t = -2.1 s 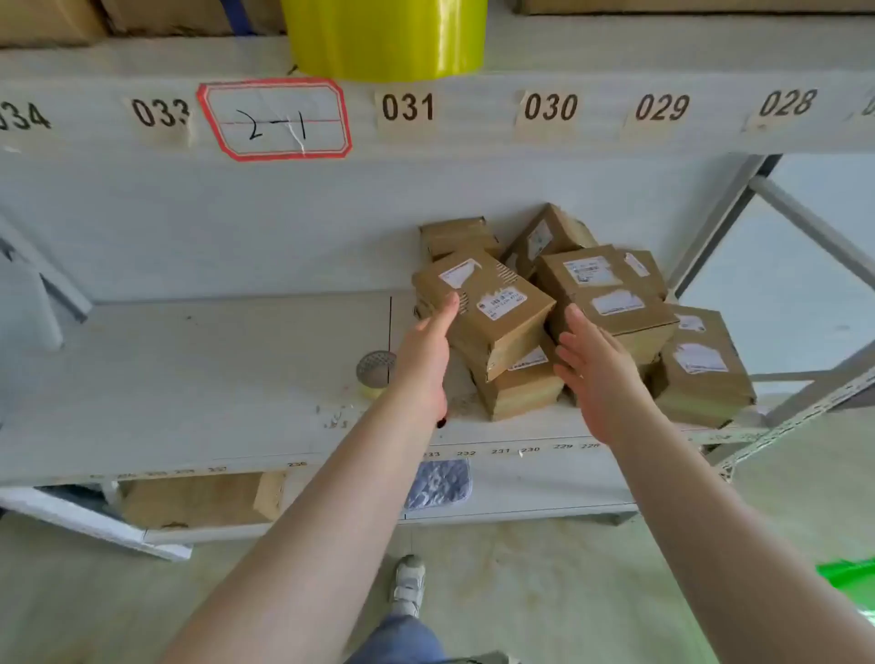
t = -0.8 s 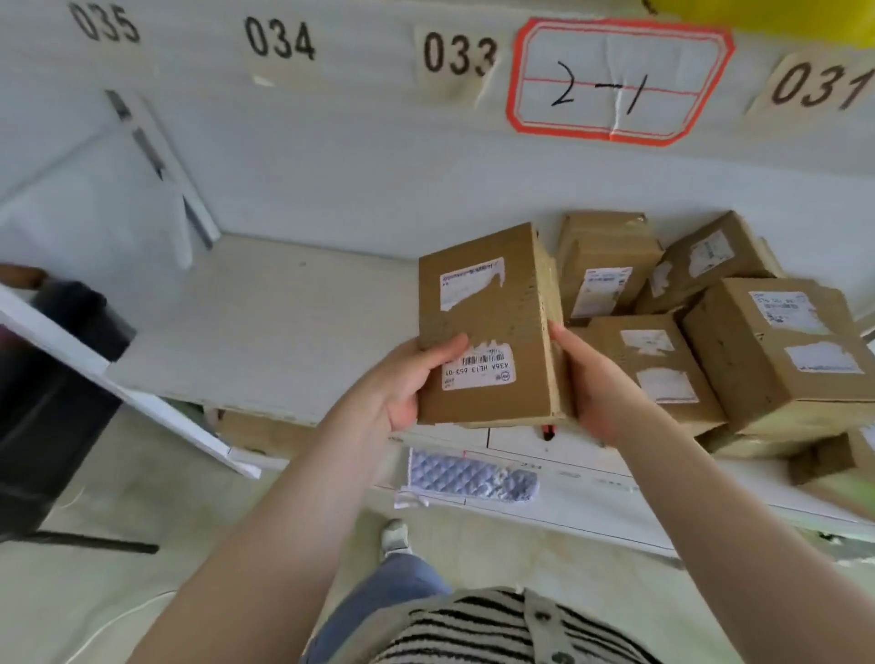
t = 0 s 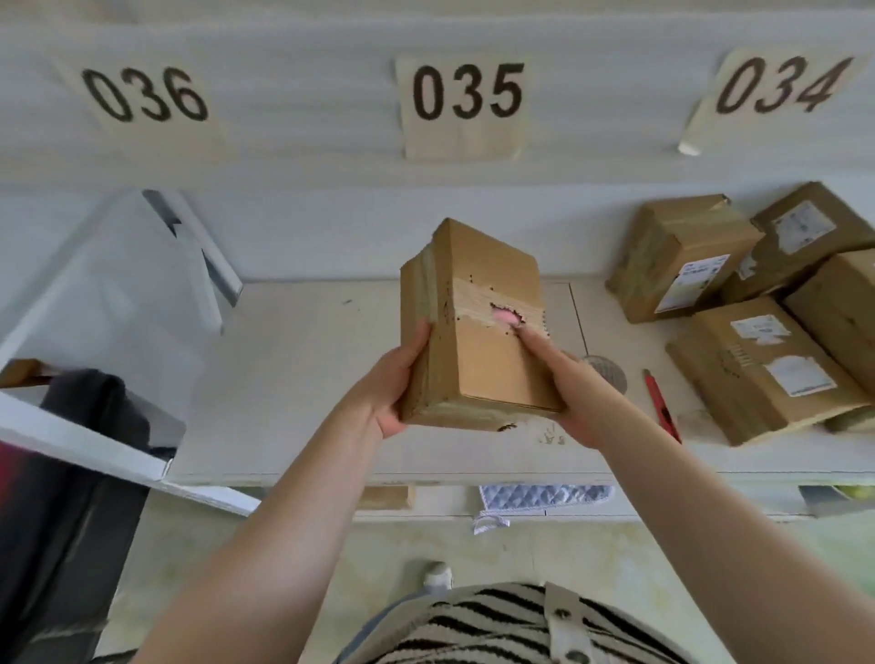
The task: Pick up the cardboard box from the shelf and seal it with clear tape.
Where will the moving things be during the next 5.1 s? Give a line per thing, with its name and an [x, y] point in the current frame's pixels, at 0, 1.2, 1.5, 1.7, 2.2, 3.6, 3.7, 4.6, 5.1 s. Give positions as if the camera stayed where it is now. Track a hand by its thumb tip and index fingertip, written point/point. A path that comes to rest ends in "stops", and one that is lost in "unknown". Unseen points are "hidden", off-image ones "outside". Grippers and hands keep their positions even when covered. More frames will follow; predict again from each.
brown cardboard box with torn labels: [476, 329] [497, 385] [505, 380] [505, 380] [505, 380] [505, 380] [505, 380] [480, 385] [485, 389]
roll of clear tape: [603, 375] [596, 385] [549, 348] [538, 352] [618, 385] [613, 395] [613, 396] [591, 414] [592, 415]
left hand: [434, 320]/[459, 349] [479, 382]/[442, 372] [543, 358]/[514, 321] [531, 339]/[516, 336] [405, 306]/[391, 314] [425, 371]/[430, 382] [435, 359]/[439, 386] [429, 346]/[409, 359] [504, 361]/[478, 322]
right hand: [512, 333]/[509, 352] [611, 407]/[594, 396] [562, 351]/[565, 357] [543, 349]/[547, 355] [599, 349]/[621, 374] [568, 373]/[600, 385] [568, 374]/[599, 385] [549, 390]/[576, 401] [551, 392]/[578, 402]

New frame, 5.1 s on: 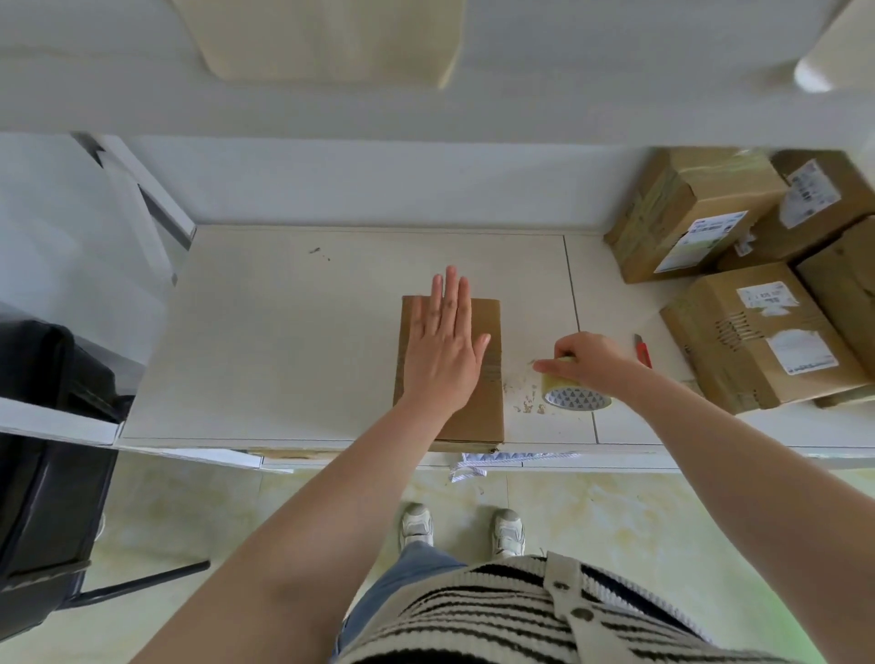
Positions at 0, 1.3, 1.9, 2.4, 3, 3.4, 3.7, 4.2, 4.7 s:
brown cardboard box with torn labels: [454, 371] [451, 368] [442, 370] [458, 367] [444, 363] [455, 362] [428, 360] [441, 366] [453, 357]
roll of clear tape: [576, 386] [569, 398] [560, 386] [516, 342] [543, 367] [536, 376] [495, 363] [518, 352] [527, 351]
left hand: [483, 329]/[456, 283] [481, 335]/[462, 291] [495, 366]/[437, 290] [439, 339]/[433, 323] [429, 336]/[437, 337] [473, 337]/[423, 294] [447, 333]/[385, 291] [432, 332]/[383, 303] [418, 335]/[432, 343]
right hand: [533, 362]/[562, 373] [531, 367]/[558, 384] [526, 356]/[544, 370] [476, 312]/[503, 325] [492, 345]/[531, 353] [488, 347]/[525, 361] [486, 333]/[509, 357] [477, 314]/[508, 330] [484, 316]/[517, 329]

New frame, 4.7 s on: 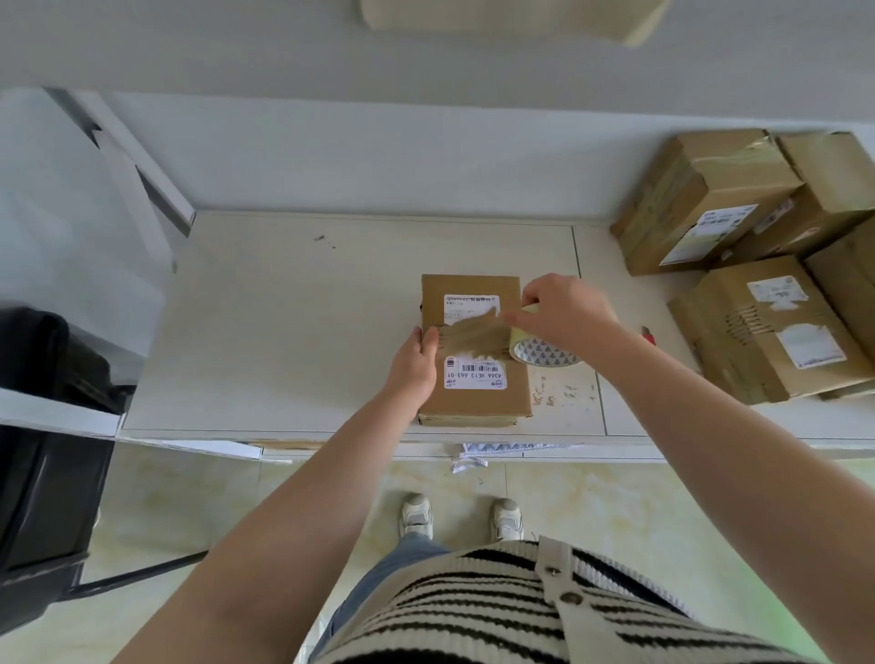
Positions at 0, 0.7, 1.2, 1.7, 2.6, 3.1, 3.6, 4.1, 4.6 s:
brown cardboard box with torn labels: [473, 349] [473, 348] [467, 346] [468, 336] [458, 344] [462, 343] [415, 340] [459, 344] [459, 342]
roll of clear tape: [543, 344] [570, 362] [574, 368] [554, 336] [537, 346] [539, 352] [485, 340] [540, 341] [538, 338]
left hand: [430, 326]/[443, 335] [438, 328]/[426, 276] [547, 339]/[477, 282] [488, 323]/[431, 275] [429, 322]/[433, 315] [485, 314]/[448, 269] [438, 313]/[383, 270] [422, 327]/[393, 300] [407, 323]/[413, 350]
right hand: [499, 308]/[533, 321] [525, 335]/[554, 350] [529, 332]/[557, 354] [525, 297]/[544, 316] [498, 325]/[529, 332] [492, 324]/[528, 336] [469, 307]/[494, 326] [495, 310]/[530, 322] [492, 316]/[530, 323]

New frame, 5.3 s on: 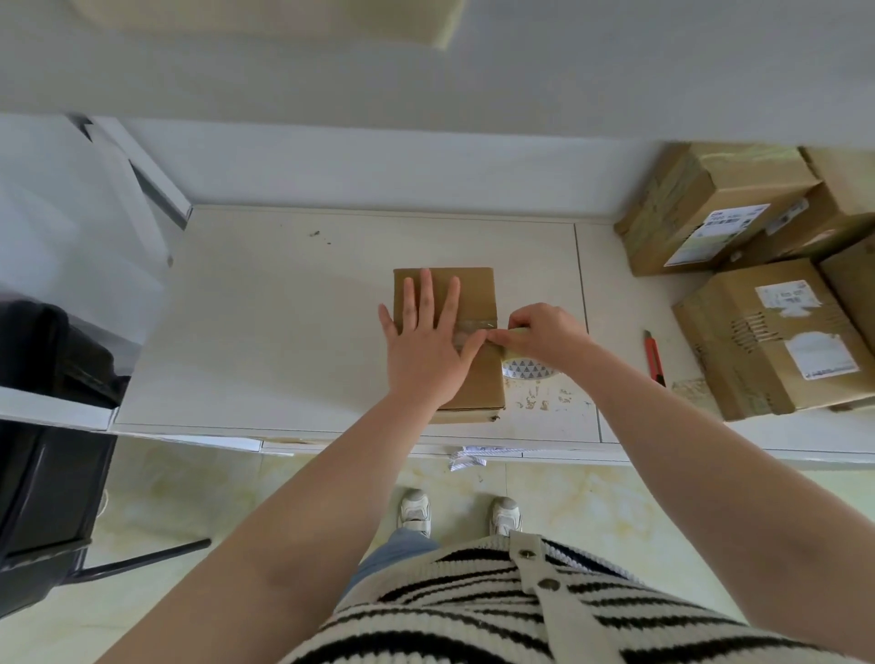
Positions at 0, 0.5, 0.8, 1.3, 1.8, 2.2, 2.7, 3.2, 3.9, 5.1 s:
roll of clear tape: [528, 361] [553, 380] [533, 374] [533, 374] [533, 374] [533, 374] [533, 374] [534, 381] [539, 376] [492, 387]
red utility knife: [654, 359] [654, 359] [654, 359] [645, 342] [544, 380] [553, 395] [613, 365] [625, 377] stops
left hand: [480, 327]/[450, 278] [484, 344]/[457, 288] [483, 344]/[456, 287] [486, 343]/[457, 287] [474, 344]/[448, 288] [474, 344]/[448, 288] [475, 346]/[449, 290] [474, 345]/[448, 290] [523, 335]/[511, 332] [486, 333]/[485, 333]
right hand: [486, 329]/[520, 347] [516, 354]/[555, 363] [545, 330]/[560, 347] [635, 344]/[632, 349] [526, 358]/[532, 380] [530, 367]/[527, 370] [610, 351]/[596, 360] [512, 365]/[504, 367] [526, 335]/[517, 330] [499, 341]/[498, 352]

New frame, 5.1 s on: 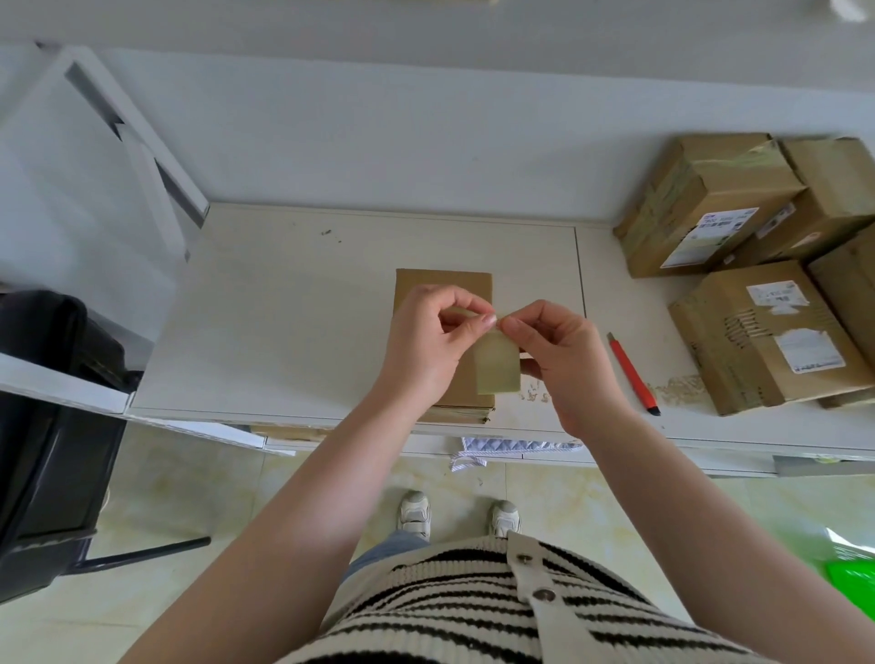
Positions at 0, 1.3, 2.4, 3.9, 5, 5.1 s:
brown cardboard box with torn labels: [444, 345] [444, 345] [445, 339] [421, 332] [593, 479] [647, 517]
roll of clear tape: [498, 361] [551, 348] [566, 350] stops
left hand: [492, 315]/[491, 315] [523, 307]/[520, 306] [430, 325]/[403, 340] [409, 324]/[419, 325] [577, 457]/[605, 400] [637, 495]/[651, 439]
right hand: [504, 324]/[503, 333] [581, 342]/[568, 342] [471, 336]/[489, 319] [458, 306]/[465, 284] [594, 460]/[590, 377] [646, 499]/[637, 415]

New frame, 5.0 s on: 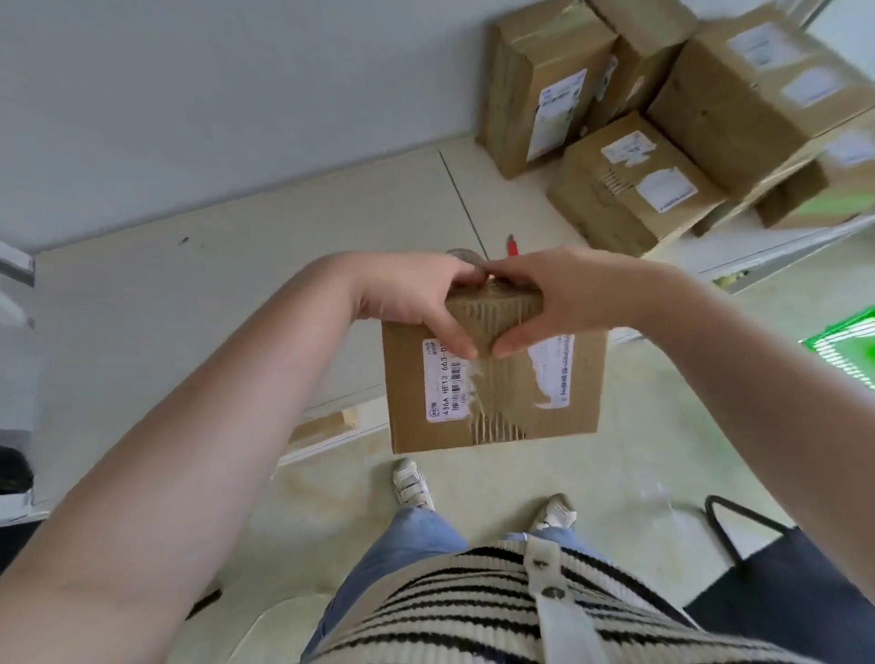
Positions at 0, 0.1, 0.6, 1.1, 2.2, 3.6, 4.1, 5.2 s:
brown cardboard box with torn labels: [494, 370] [561, 382] outside outside outside [836, 359] stops
left hand: [475, 356]/[491, 296] [539, 367]/[543, 314] outside outside outside [815, 359]/[801, 350] [817, 358]/[802, 347] [818, 352]/[800, 336]
right hand: [488, 352]/[470, 280] [546, 367]/[523, 298] outside outside outside [824, 370]/[818, 373] [826, 372]/[816, 375] [824, 366]/[823, 387]

